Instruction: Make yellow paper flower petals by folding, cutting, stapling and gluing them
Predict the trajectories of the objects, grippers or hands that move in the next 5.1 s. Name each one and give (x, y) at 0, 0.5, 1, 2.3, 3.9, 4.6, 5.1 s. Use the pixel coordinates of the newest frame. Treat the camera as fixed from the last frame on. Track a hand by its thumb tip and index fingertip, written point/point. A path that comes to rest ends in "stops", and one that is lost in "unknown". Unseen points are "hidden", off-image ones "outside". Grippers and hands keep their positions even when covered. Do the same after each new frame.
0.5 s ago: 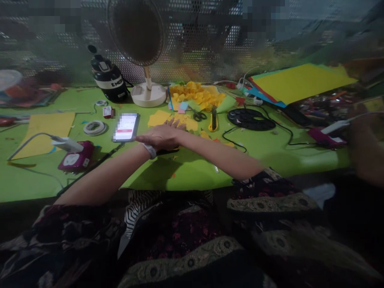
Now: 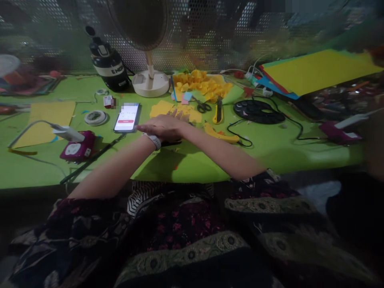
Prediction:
black stapler: (170, 140) (170, 138) (169, 136) (165, 139) hidden (182, 89) (182, 89)
folded yellow paper petal: hidden hidden (183, 131) (190, 107) (205, 91) (171, 117) (171, 121)

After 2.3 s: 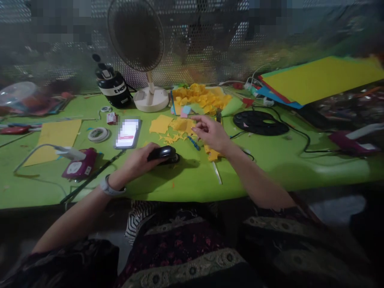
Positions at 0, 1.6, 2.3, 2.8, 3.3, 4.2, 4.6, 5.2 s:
black stapler: (163, 155) hidden (180, 107) stops
folded yellow paper petal: (186, 125) (200, 109) (167, 136) (166, 139) (167, 140) (167, 141) (167, 139) (170, 142)
right hand: (192, 130)/(188, 122) (204, 114)/(206, 109) (175, 138)/(167, 131) (173, 138)/(169, 135) (171, 140)/(169, 138) stops

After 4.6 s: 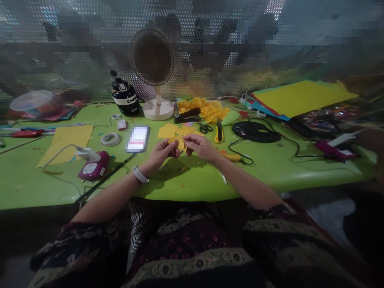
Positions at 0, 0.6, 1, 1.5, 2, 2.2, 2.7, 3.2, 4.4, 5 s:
folded yellow paper petal: (179, 143) (180, 146) (180, 146) (181, 149) (179, 149) (180, 151) (182, 151) (182, 148) (181, 143) (181, 144)
left hand: (179, 142)/(178, 148) (180, 144)/(180, 148) (179, 143)/(179, 148) (183, 153)/(183, 155) (185, 157)/(183, 155) (185, 155)/(182, 155) (185, 154)/(182, 155) (180, 146)/(180, 150) (177, 146)/(180, 139) (178, 149)/(181, 140)
right hand: (182, 144)/(180, 143) (183, 144)/(181, 143) (182, 148)/(179, 145) (185, 153)/(181, 148) (183, 153)/(180, 149) (181, 149)/(179, 151) (181, 146)/(186, 155) (184, 144)/(186, 150) (183, 143)/(184, 146) (185, 145)/(184, 139)

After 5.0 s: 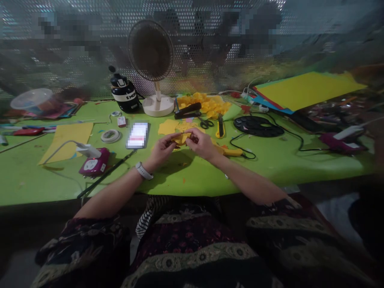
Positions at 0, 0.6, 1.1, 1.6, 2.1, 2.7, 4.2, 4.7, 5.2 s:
left hand: (179, 144)/(182, 135) (179, 141)/(181, 140) (179, 141)/(181, 140) (176, 139)/(176, 137) (175, 137)/(175, 135) (177, 140)/(177, 133) (171, 134)/(174, 130) (178, 139)/(180, 134) (178, 140)/(180, 135)
right hand: (185, 140)/(184, 134) (185, 139)/(181, 138) (184, 140)/(178, 138) (177, 152)/(172, 137) (175, 152)/(172, 131) (187, 136)/(181, 134) (187, 135)/(186, 132) (189, 133)/(185, 131) (188, 137)/(185, 133)

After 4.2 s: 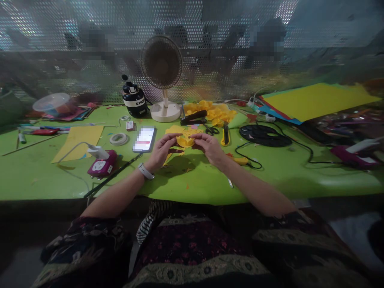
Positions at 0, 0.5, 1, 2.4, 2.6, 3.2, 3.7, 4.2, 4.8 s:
folded yellow paper petal: (185, 141) (185, 143) (186, 144) (187, 148) (186, 148) (185, 150) (186, 149) (183, 144) (182, 148)
left hand: (176, 139)/(180, 136) (183, 145)/(185, 140) (183, 146)/(186, 141) (182, 150)/(184, 148) (182, 151)/(182, 153) (183, 152)/(182, 154) (182, 154)/(184, 148) (183, 158)/(187, 140) (183, 149)/(187, 148)
right hand: (192, 141)/(191, 138) (194, 139)/(190, 137) (193, 143)/(190, 140) (188, 149)/(186, 149) (189, 149)/(186, 149) (189, 151)/(185, 152) (188, 151)/(184, 150) (184, 163)/(177, 141) (188, 155)/(180, 148)

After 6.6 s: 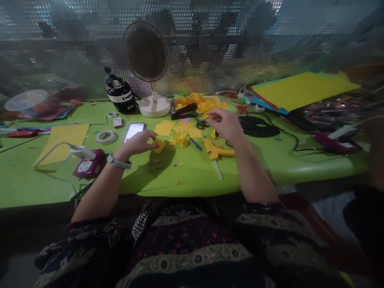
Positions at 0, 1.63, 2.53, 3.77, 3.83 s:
folded yellow paper square: (158, 146) (159, 134) (157, 133) (147, 126) (146, 126)
black-handled scissors: (201, 123) (203, 124) (202, 122) (178, 141) (178, 142)
left hand: (158, 146)/(155, 143) (168, 138)/(166, 135) (167, 135)/(166, 131) (157, 124)/(156, 124) (157, 124)/(156, 124)
right hand: (205, 122)/(204, 116) (202, 129)/(204, 126) (199, 127)/(205, 129) (169, 147)/(180, 146) (169, 147)/(180, 147)

